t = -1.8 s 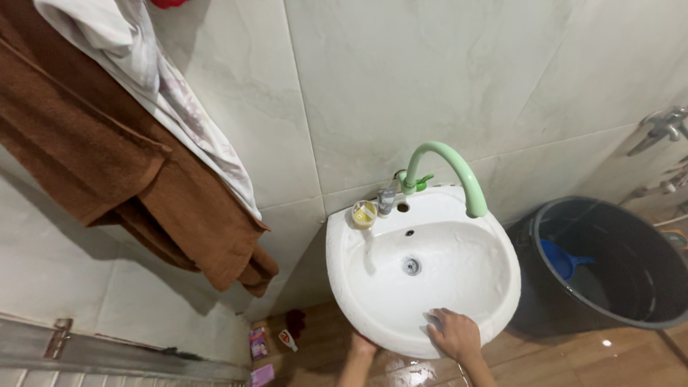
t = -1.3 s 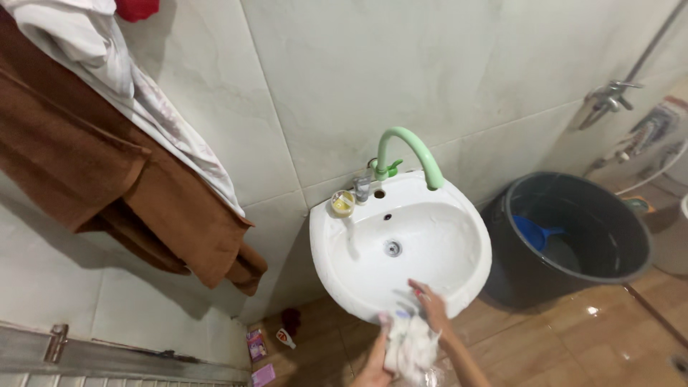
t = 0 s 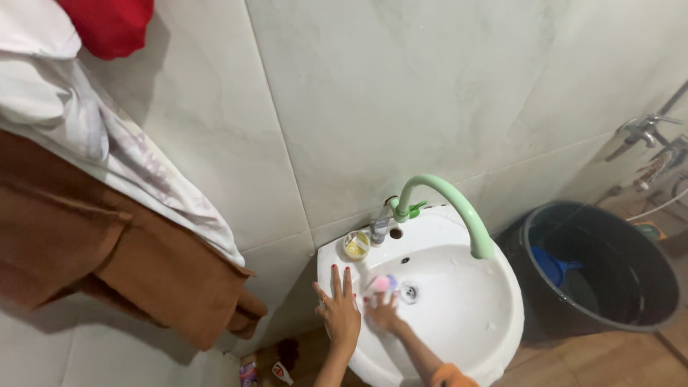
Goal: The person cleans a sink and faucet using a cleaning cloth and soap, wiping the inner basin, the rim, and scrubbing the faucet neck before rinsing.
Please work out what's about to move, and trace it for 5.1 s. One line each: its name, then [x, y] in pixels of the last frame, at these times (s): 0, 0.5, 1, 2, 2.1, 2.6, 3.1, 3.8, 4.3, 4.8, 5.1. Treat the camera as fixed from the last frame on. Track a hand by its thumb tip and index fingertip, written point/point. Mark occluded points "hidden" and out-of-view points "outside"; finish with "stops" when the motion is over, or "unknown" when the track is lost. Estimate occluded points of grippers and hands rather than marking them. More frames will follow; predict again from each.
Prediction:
soapy white and pink cloth: [381, 287] [402, 278] [464, 313] outside outside [502, 369] [509, 356] [510, 331] [504, 284] [509, 303] [460, 227]
left hand: [351, 300]/[346, 268] [352, 291]/[344, 263] [355, 295]/[345, 267] outside/[459, 363] outside/[461, 361] [494, 375]/[481, 339] [505, 348]/[491, 319] [510, 332]/[494, 306] [490, 317]/[480, 295] [491, 313]/[478, 291] [487, 310]/[474, 290]
right hand: [385, 318]/[386, 296] [384, 293]/[387, 272] [452, 329]/[460, 300] [490, 352]/[475, 336] [489, 356]/[473, 339] [505, 345]/[483, 327] [515, 333]/[486, 318] [505, 304]/[488, 293] [518, 316]/[506, 306] [516, 301]/[511, 296] [452, 234]/[453, 224]

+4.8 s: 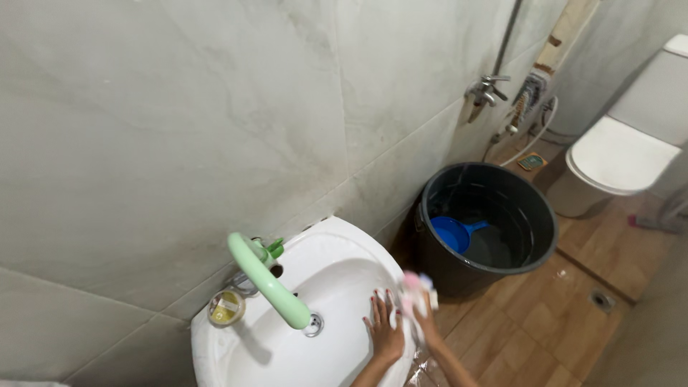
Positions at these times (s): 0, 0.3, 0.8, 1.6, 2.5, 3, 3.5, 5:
soapy white and pink cloth: [416, 291] [352, 230] [324, 239] [253, 217] [258, 235] [301, 295] [319, 228] [216, 240]
green curved faucet spout: [261, 275] [261, 275] [261, 275] [256, 271] [262, 286] [241, 277] [245, 277] [271, 282]
left hand: [399, 311]/[385, 291] [395, 309]/[382, 291] [335, 319]/[331, 313] [267, 266]/[275, 253] [282, 296]/[303, 299] [226, 319]/[246, 298] [266, 274]/[226, 265] [268, 290]/[299, 284]
right hand: [420, 289]/[417, 283] [345, 241]/[344, 229] [325, 260]/[313, 247] [254, 240]/[250, 219] [245, 258]/[234, 249] [304, 324]/[286, 332] [309, 232]/[293, 207] [230, 245]/[205, 244]

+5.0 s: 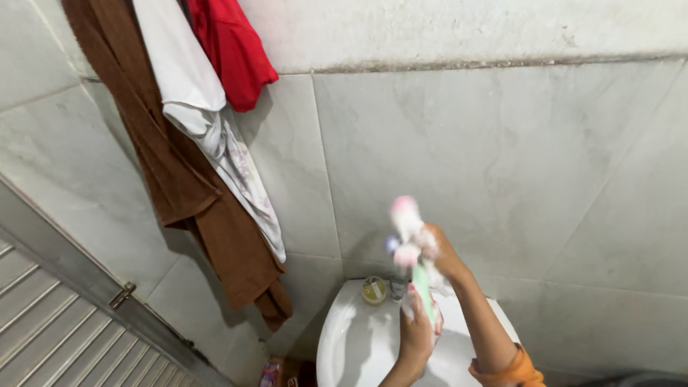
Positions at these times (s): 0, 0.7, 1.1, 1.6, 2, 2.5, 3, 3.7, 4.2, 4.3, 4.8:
soapy white and pink cloth: [410, 234] [408, 235] [405, 238] [406, 241] [429, 317] [437, 335] [399, 314] [409, 247] [417, 265] [431, 257] [452, 274]
green curved faucet spout: [420, 282] [419, 274] [420, 278] [420, 277] [427, 262] [418, 265] [385, 253] [428, 255] [442, 258] [445, 265] [450, 292]
left hand: [412, 288]/[431, 305] [408, 283]/[431, 301] [406, 290]/[429, 308] [379, 301]/[391, 299] [397, 292]/[398, 267] [436, 296]/[424, 267] [387, 294]/[374, 276] [447, 295]/[414, 259] [460, 295]/[458, 276] [455, 300]/[455, 292] [418, 313]/[425, 315]
right hand: [414, 243]/[402, 232] [411, 232]/[403, 238] [402, 244]/[401, 240] [407, 240]/[401, 237] [417, 335]/[433, 319] [439, 300]/[421, 308] [395, 283]/[369, 287] [421, 227]/[405, 226] [426, 261]/[418, 260] [437, 249]/[429, 248] [445, 271]/[444, 261]

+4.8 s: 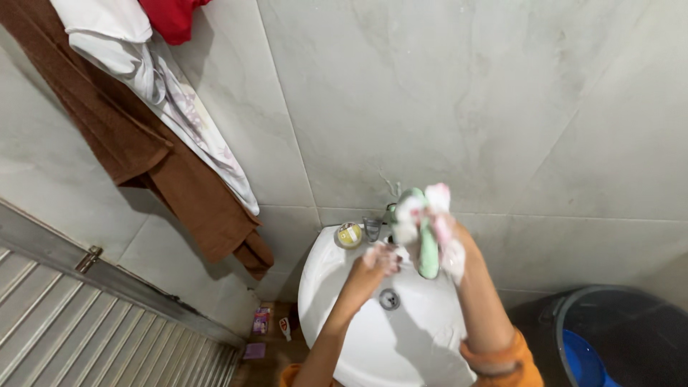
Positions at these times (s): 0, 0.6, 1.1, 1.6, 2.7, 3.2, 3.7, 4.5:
soapy white and pink cloth: [428, 218] [455, 276] [419, 280] [424, 299] [426, 326] [443, 252] [410, 215] [404, 238]
green curved faucet spout: [427, 236] [406, 217] [412, 212] [414, 217] [411, 222] [343, 205] [371, 203] [385, 207]
left hand: [395, 259]/[402, 259] [414, 227]/[423, 236] [419, 239]/[418, 229] [418, 246]/[415, 229] [421, 260]/[426, 248] [350, 231]/[352, 228] [384, 225]/[382, 220] [395, 226]/[399, 226]
right hand: [422, 216]/[420, 206] [451, 266]/[450, 260] [421, 246]/[414, 241] [433, 261]/[420, 259] [422, 286]/[416, 288] [443, 276]/[442, 250] [409, 221]/[406, 209] [386, 229]/[388, 217]

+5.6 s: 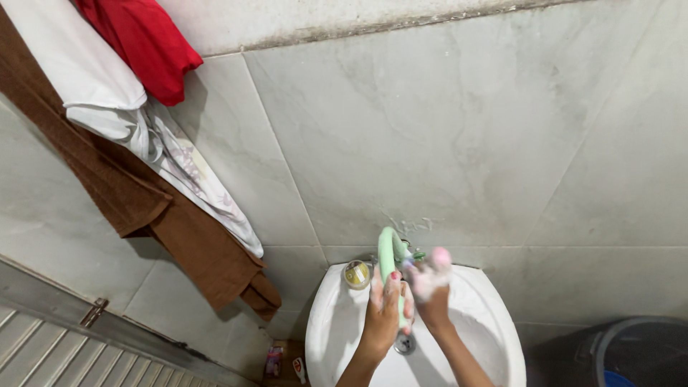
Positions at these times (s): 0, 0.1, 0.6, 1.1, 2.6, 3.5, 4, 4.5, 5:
soapy white and pink cloth: [429, 274] [415, 257] [419, 260] [417, 251] [438, 236] [461, 283] [465, 280] [422, 282] [408, 280]
green curved faucet spout: [386, 253] [387, 253] [390, 255] [387, 255] [397, 263] stops
small gray tube: [380, 273] [380, 273] [380, 273] [380, 273] [380, 273] [386, 259] [351, 260] stops
left hand: [394, 276]/[401, 275] [393, 274]/[402, 274] [396, 277]/[404, 272] [391, 272]/[402, 275] [419, 307]/[415, 306] [394, 274]/[380, 261] [364, 263]/[345, 255] [364, 266]/[346, 261] [365, 265]/[347, 263]
right hand: [409, 273]/[411, 268] [399, 262]/[400, 253] [398, 271]/[396, 260] [391, 267]/[390, 254] [428, 231]/[423, 228] [434, 280]/[441, 262] [451, 278]/[460, 258] [416, 285]/[424, 263] [395, 286]/[403, 268]

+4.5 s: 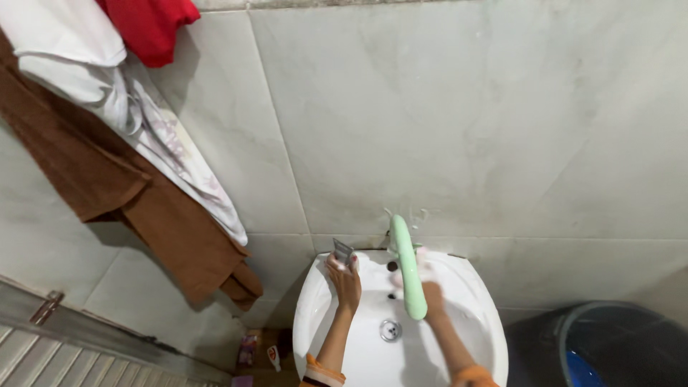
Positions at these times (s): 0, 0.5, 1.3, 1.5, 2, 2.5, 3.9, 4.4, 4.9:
soapy white and pink cloth: [417, 271] [400, 269] [435, 266] [457, 271] [443, 279] [400, 269] [391, 284] [467, 293] [422, 315]
small gray tube: [343, 253] [343, 250] [345, 270] [371, 264] [375, 265] [372, 267] [371, 251] stops
left hand: [355, 255]/[336, 250] [357, 254]/[336, 252] [355, 274]/[340, 267] [381, 274]/[362, 264] [383, 271]/[368, 261] [380, 268]/[364, 259] [365, 258]/[349, 245] [327, 304]/[311, 287] [333, 312]/[312, 280]
right hand: [411, 274]/[419, 252] [388, 275]/[395, 256] [425, 277]/[432, 260] [448, 278]/[457, 282] [437, 294]/[440, 283] [393, 274]/[396, 261] [389, 257]/[391, 251] [429, 285]/[431, 283] [411, 308]/[418, 304]

